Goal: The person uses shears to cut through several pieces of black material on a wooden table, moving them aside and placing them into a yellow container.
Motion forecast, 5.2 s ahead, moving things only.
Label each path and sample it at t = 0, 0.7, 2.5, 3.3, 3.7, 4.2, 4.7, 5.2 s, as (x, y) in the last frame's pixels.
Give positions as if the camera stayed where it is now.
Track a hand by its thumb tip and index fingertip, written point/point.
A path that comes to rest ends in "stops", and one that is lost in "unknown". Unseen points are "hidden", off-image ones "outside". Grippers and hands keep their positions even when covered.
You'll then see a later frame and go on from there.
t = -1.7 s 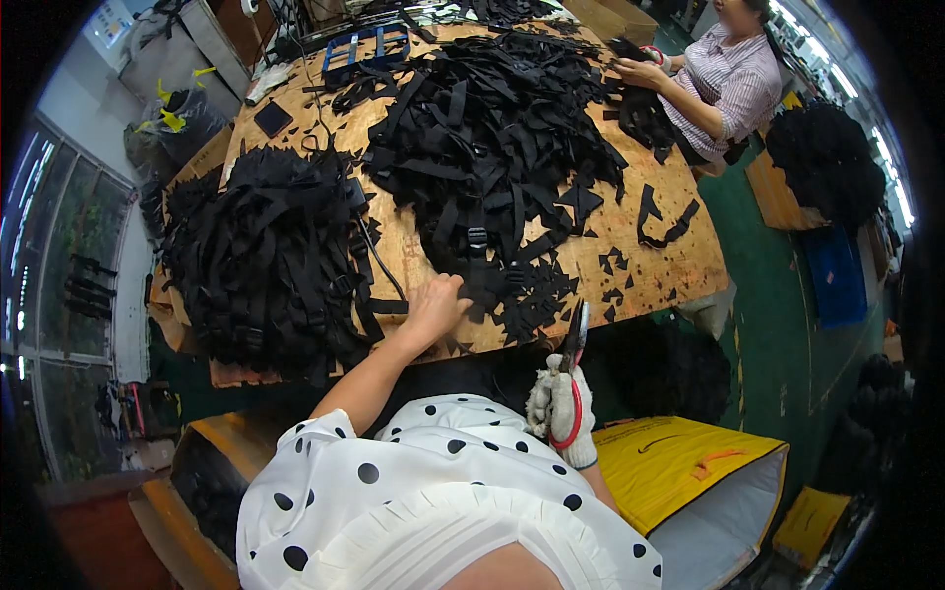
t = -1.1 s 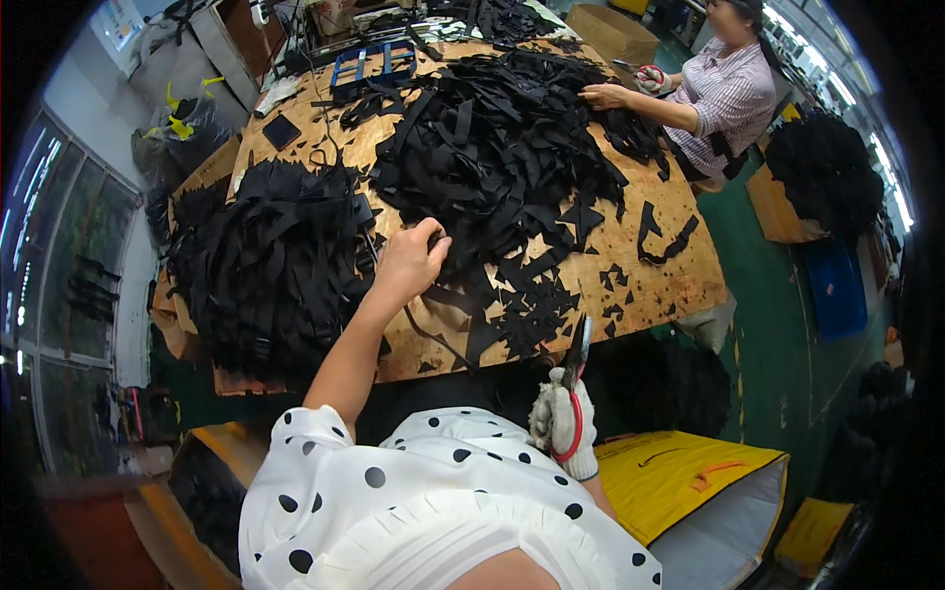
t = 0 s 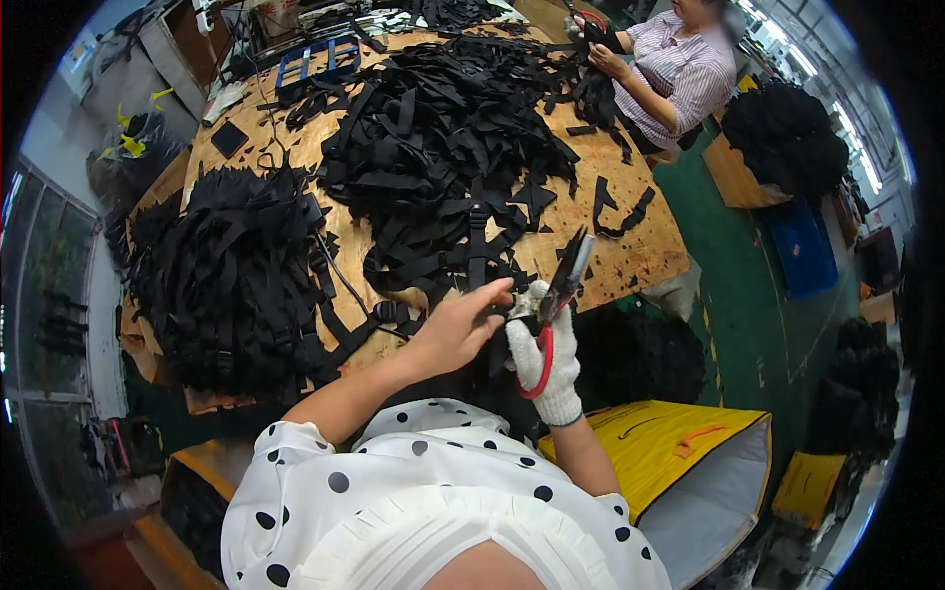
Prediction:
red-handled shears: (552, 307) (530, 362) (541, 350) (539, 354) (536, 355) (527, 361) (518, 363) (518, 362)
black strap with triangular end: hidden hidden hidden (433, 347) (449, 336) (479, 309) (494, 327) (496, 327)
left hand: (496, 320)/(509, 282) (496, 300)/(489, 306) (488, 285)/(489, 284) (424, 328)/(433, 322) (435, 330)/(445, 319) (468, 293)/(466, 301) (487, 315)/(485, 321) (485, 313)/(478, 323)
right hand: (515, 322)/(539, 286) (518, 373)/(514, 346) (540, 354)/(519, 345) (535, 358)/(520, 351) (527, 360)/(516, 352) (525, 370)/(505, 343) (501, 383)/(505, 340) (508, 377)/(499, 347)

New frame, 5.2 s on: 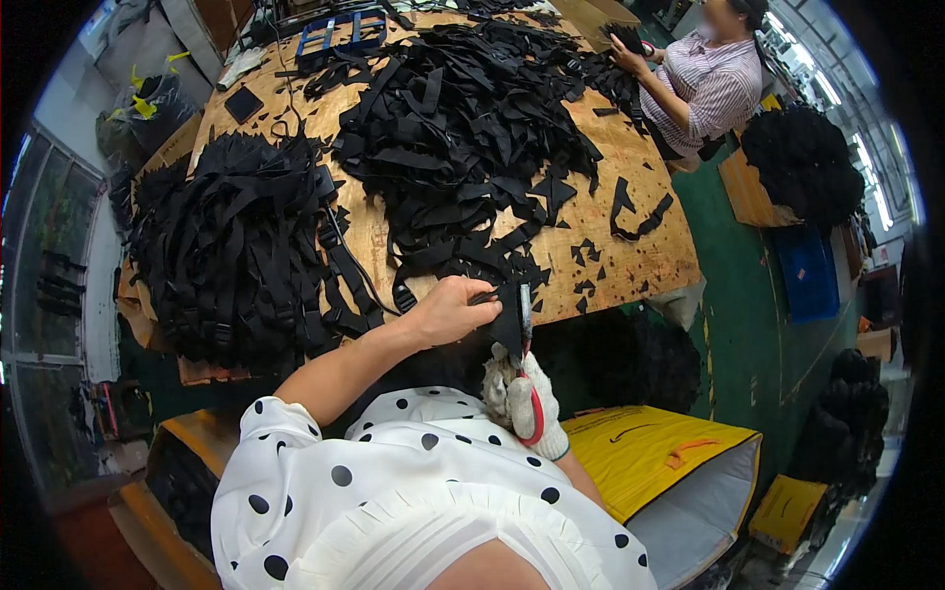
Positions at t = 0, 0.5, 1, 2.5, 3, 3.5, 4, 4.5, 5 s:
red-handled shears: (526, 357) (522, 358) (546, 346) (549, 352) (544, 351) (542, 346) (569, 303) (553, 303) (546, 342)
black strap with triangular end: hidden hidden hidden hidden (420, 205) (426, 218) (497, 325) (500, 324) (498, 315)
left hand: (497, 305)/(489, 313) (493, 315)/(494, 320) (496, 317)/(488, 326) (383, 218)/(377, 215) (420, 202)/(403, 187) (410, 215)/(416, 209) (477, 313)/(475, 318) (500, 317)/(508, 298) (498, 293)/(493, 301)
right hand: (515, 373)/(507, 340) (513, 373)/(504, 340) (510, 366)/(520, 333) (516, 364)/(529, 342) (512, 363)/(524, 341) (510, 359)/(519, 336) (531, 304)/(554, 277) (520, 310)/(544, 281) (532, 345)/(525, 321)

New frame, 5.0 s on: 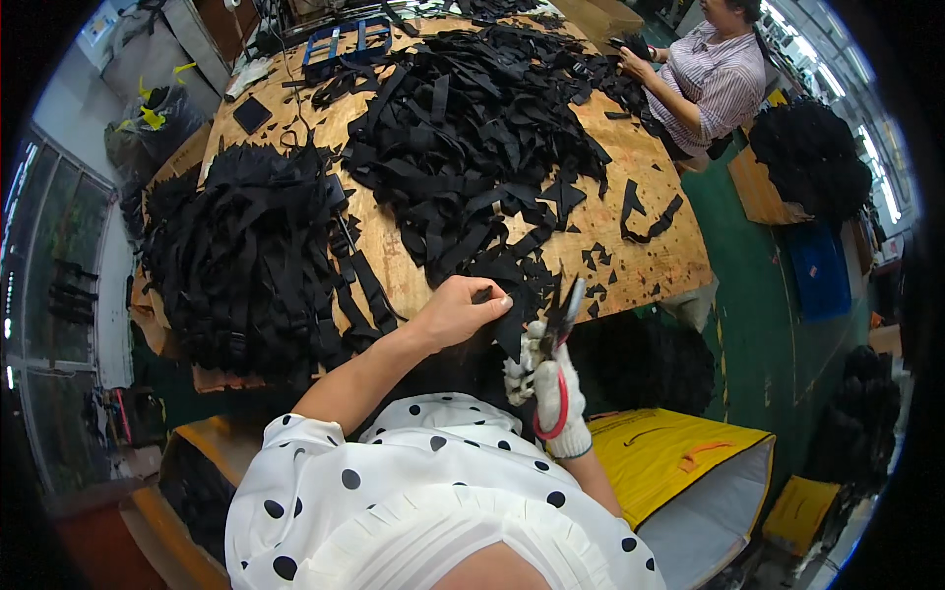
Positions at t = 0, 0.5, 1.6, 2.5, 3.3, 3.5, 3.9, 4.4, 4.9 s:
red-handled shears: (558, 348) (534, 361) (539, 359) (539, 356) (562, 354) (560, 351) (560, 355) (551, 354) (566, 311)
black strap with triangular end: (509, 322) (514, 327) (519, 333) (518, 338) (312, 263) (243, 289) hidden hidden hidden
black strap with triangular end: hidden hidden hidden hidden hidden hidden hidden (420, 221) (466, 259)
left hand: (510, 300)/(505, 308) (510, 302)/(501, 310) (514, 313)/(506, 321) (515, 321)/(516, 326) (292, 215)/(303, 209) (193, 234)/(202, 217) (411, 228)/(401, 221) (427, 210)/(419, 206) (469, 295)/(477, 286)
right hand: (544, 351)/(537, 328) (513, 372)/(521, 340) (522, 372)/(514, 344) (535, 369)/(511, 349) (531, 367)/(538, 339) (528, 366)/(534, 339) (530, 364)/(535, 344) (525, 365)/(530, 342) (543, 306)/(538, 300)

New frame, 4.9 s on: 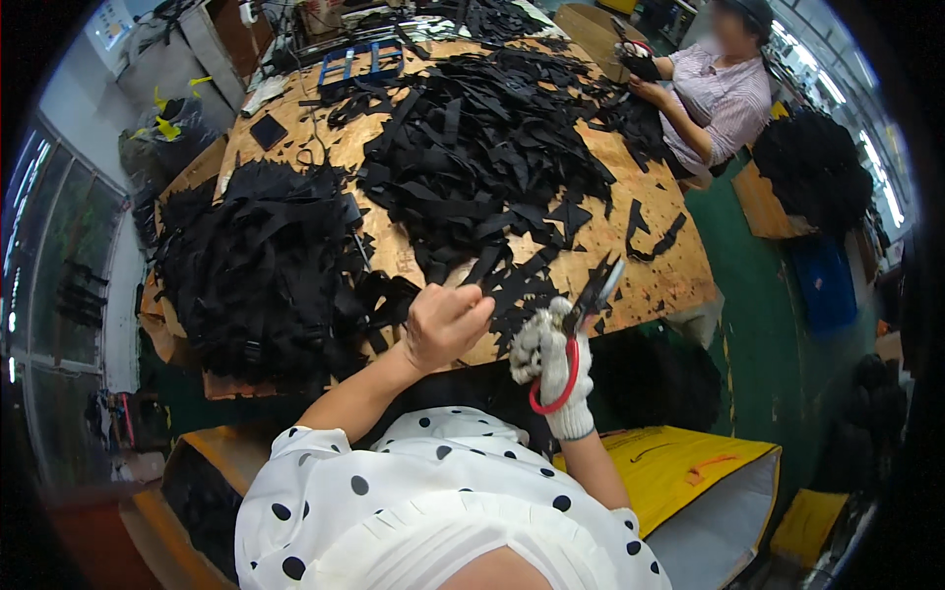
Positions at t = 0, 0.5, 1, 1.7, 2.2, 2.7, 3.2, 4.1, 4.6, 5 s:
red-handled shears: (573, 324) (576, 318) (561, 353) (539, 365) (541, 364) (541, 363) (545, 365) (541, 366) (543, 364) (559, 359)
black strap with triangular end: (478, 274) (519, 325) (511, 332) (517, 336) (519, 339) (520, 342) (523, 346) (519, 345) (518, 352) (514, 354)
left hand: (481, 309)/(489, 300) (502, 330)/(516, 300) (510, 309)/(504, 311) (514, 314)/(504, 318) (518, 316)/(510, 325) (521, 321)/(516, 330) (524, 323)/(518, 332) (518, 322)/(513, 330) (521, 330)/(514, 339) (517, 330)/(510, 338)
right hand: (551, 320)/(546, 314) (538, 326)/(567, 292) (558, 351)/(535, 334) (521, 377)/(523, 347) (528, 380)/(520, 351) (528, 378)/(518, 352) (535, 378)/(520, 349) (532, 381)/(518, 363) (540, 378)/(525, 351) (565, 367)/(530, 351)

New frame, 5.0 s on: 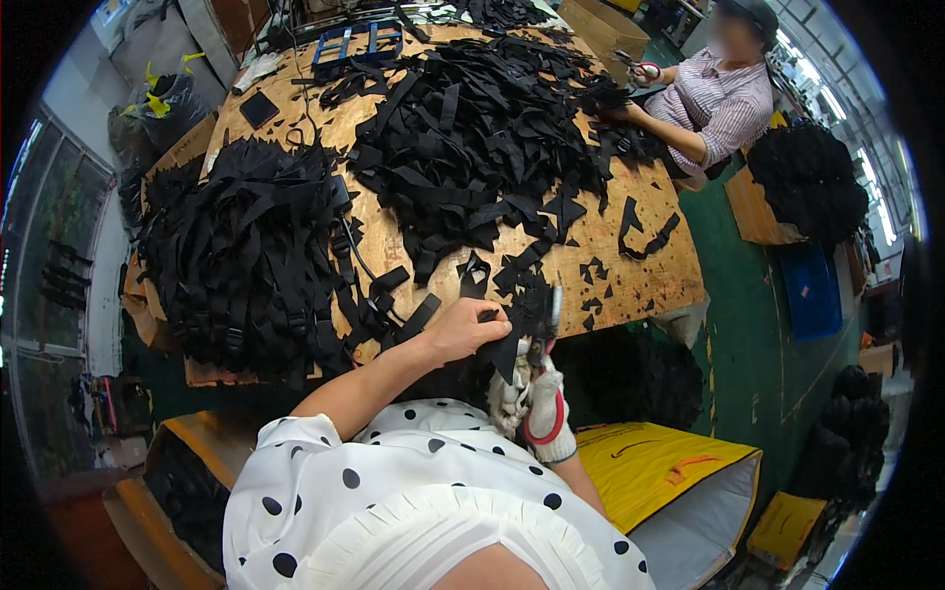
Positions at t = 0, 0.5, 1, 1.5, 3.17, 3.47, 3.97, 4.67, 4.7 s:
black strap with triangular end: (502, 348) (456, 314) (246, 282) hidden hidden hidden hidden hidden hidden
black strap with triangular end: hidden hidden hidden (491, 192) (522, 328) (523, 331) stops
left hand: (506, 324)/(499, 332) (466, 295)/(480, 290) (192, 242)/(187, 217) (491, 212)/(489, 208) (512, 311)/(508, 311) (513, 311)/(508, 311) (512, 315)/(503, 319) stops
right hand: (554, 364)/(519, 346) (539, 375)/(518, 347) (525, 370)/(516, 354) (517, 376)/(518, 355) (516, 372)/(517, 339) (521, 371)/(518, 342) stops

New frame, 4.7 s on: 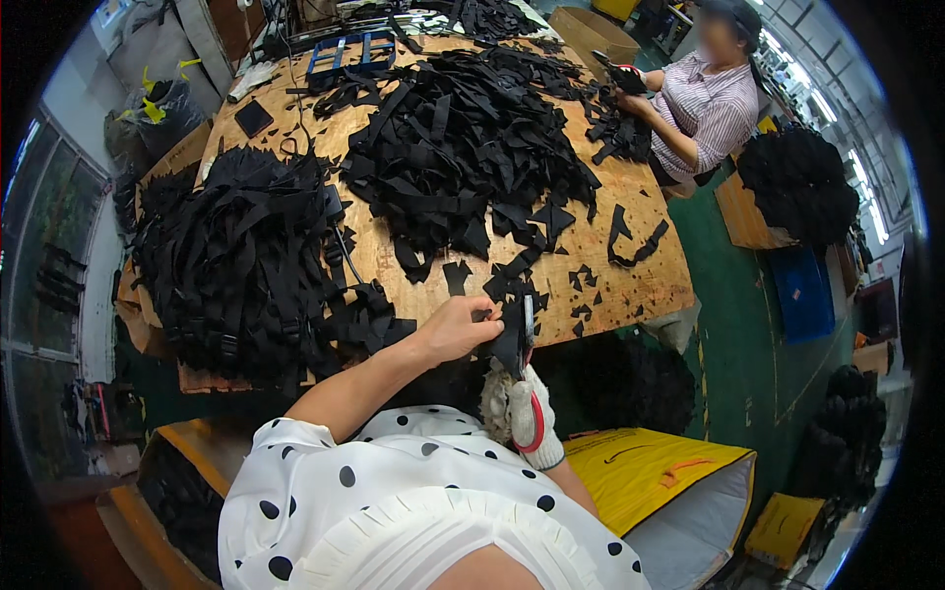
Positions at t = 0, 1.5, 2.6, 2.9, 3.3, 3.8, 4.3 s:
black strap with triangular end: (508, 342) (488, 350) hidden hidden hidden hidden hidden
black strap with triangular end: hidden hidden (481, 251) (509, 311) (515, 332) stops
left hand: (499, 322)/(491, 326) (505, 316)/(501, 326) (477, 241)/(469, 240) (496, 300)/(489, 300) (505, 316)/(499, 318) (506, 316)/(499, 321) (504, 321)/(490, 325)
right hand: (515, 377)/(500, 358) (483, 377)/(509, 342) (524, 372)/(527, 345) (530, 372)/(523, 336) (506, 382)/(513, 343) (511, 381)/(511, 351) (513, 378)/(504, 357)

